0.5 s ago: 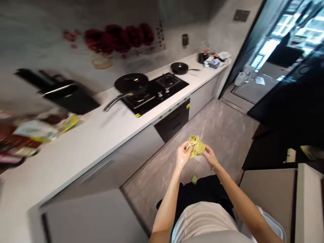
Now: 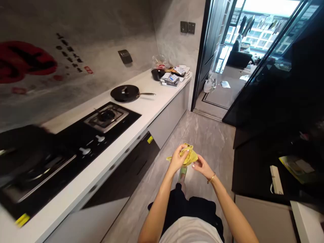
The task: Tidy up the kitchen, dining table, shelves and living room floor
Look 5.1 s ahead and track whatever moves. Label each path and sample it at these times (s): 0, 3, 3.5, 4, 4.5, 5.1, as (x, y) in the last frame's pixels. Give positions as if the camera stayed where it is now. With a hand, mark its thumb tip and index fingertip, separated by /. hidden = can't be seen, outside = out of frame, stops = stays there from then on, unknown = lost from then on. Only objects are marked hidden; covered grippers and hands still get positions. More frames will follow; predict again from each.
yellow cleaning cloth: (188, 156) (290, 69) (288, 75) (285, 75) (291, 74) (291, 74)
left hand: (190, 151)/(188, 150) (284, 70)/(285, 71) (285, 71)/(285, 73) (284, 67)/(282, 64) (285, 67)/(283, 67) (283, 66)/(281, 65)
right hand: (192, 167)/(191, 157) (283, 73)/(283, 74) (283, 78)/(283, 78) (280, 77)/(278, 78) (287, 76)/(286, 77) (285, 64)/(285, 63)

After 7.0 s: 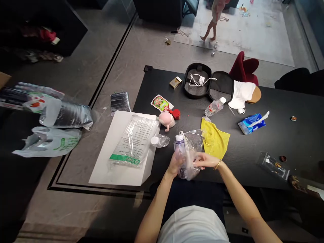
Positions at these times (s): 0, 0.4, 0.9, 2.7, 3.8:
small purple-tinted bottle: hidden (172, 174) (162, 198) (124, 201) hidden
clear plastic bag with white handle: (191, 153) (189, 170) (185, 192) (136, 184) hidden
right hand: (194, 161)/(194, 160) (188, 115)/(188, 114) (190, 145)/(191, 142) (162, 176)/(164, 173) outside

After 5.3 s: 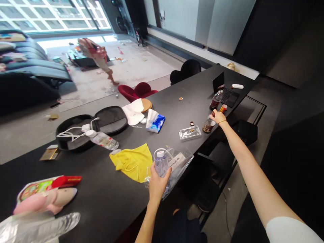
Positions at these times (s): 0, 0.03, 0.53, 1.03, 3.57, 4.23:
small purple-tinted bottle: (161, 164) (160, 166) (76, 238) hidden hidden hidden
clear plastic bag with white handle: (177, 165) (176, 165) (110, 226) hidden hidden hidden
clear bottle with brown dregs: (209, 124) (209, 123) (144, 148) hidden hidden hidden
left hand: (169, 167)/(156, 162) (168, 168)/(155, 162) (92, 234)/(70, 239) unknown
right hand: (210, 115)/(213, 114) (210, 116)/(213, 114) (155, 130)/(154, 125) unknown

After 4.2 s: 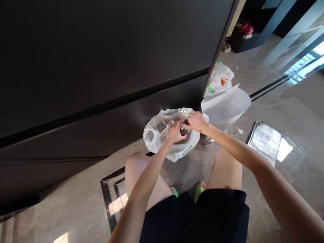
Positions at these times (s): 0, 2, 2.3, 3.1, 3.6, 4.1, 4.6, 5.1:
silver foil insulated bag: (265, 142) (265, 142) (265, 142) (265, 142) (265, 142) (257, 144) (260, 149) (263, 152)
small pink wrapper: (248, 152) (248, 152) (248, 152) (248, 152) (243, 147) (273, 133) hidden hidden
left hand: (185, 134)/(182, 120) (210, 156)/(209, 152) outside (261, 129)/(259, 130) (244, 126)/(243, 127) (257, 125)/(258, 126) (257, 128)/(258, 129) (258, 133)/(257, 133)
right hand: (183, 125)/(188, 122) (237, 167)/(230, 157) outside (277, 151)/(269, 147) (246, 144)/(245, 145) (273, 131)/(276, 129) (257, 130)/(257, 125) (270, 139)/(276, 137)

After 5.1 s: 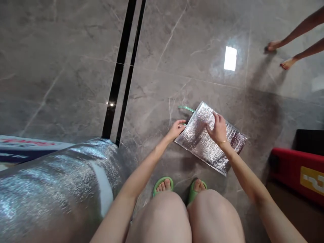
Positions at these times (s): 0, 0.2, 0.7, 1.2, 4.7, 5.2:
silver foil insulated bag: (210, 138) (211, 139) (203, 131) (207, 150) hidden hidden
left hand: (186, 125)/(186, 124) (196, 130)/(198, 132) (196, 130)/(198, 129) (204, 151)/(206, 145) outside unknown
right hand: (205, 125)/(210, 112) (205, 134)/(210, 127) (198, 127)/(197, 128) (209, 145)/(212, 147) unknown

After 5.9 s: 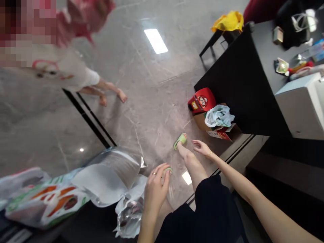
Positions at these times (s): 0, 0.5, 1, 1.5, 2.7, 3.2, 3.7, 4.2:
black zip case: hidden (291, 27) (291, 27) (291, 27) (288, 24) (289, 24) (281, 26) hidden
left hand: (166, 169)/(168, 165) (207, 119)/(206, 121) (215, 41)/(215, 48) outside outside outside (307, 1)/(297, 12) outside
right hand: (194, 148)/(194, 145) (220, 126)/(217, 124) (234, 80)/(229, 83) (273, 30)/(272, 32) (302, 10)/(308, 19) (297, 15)/(295, 25) (303, 5)/(287, 25) unknown

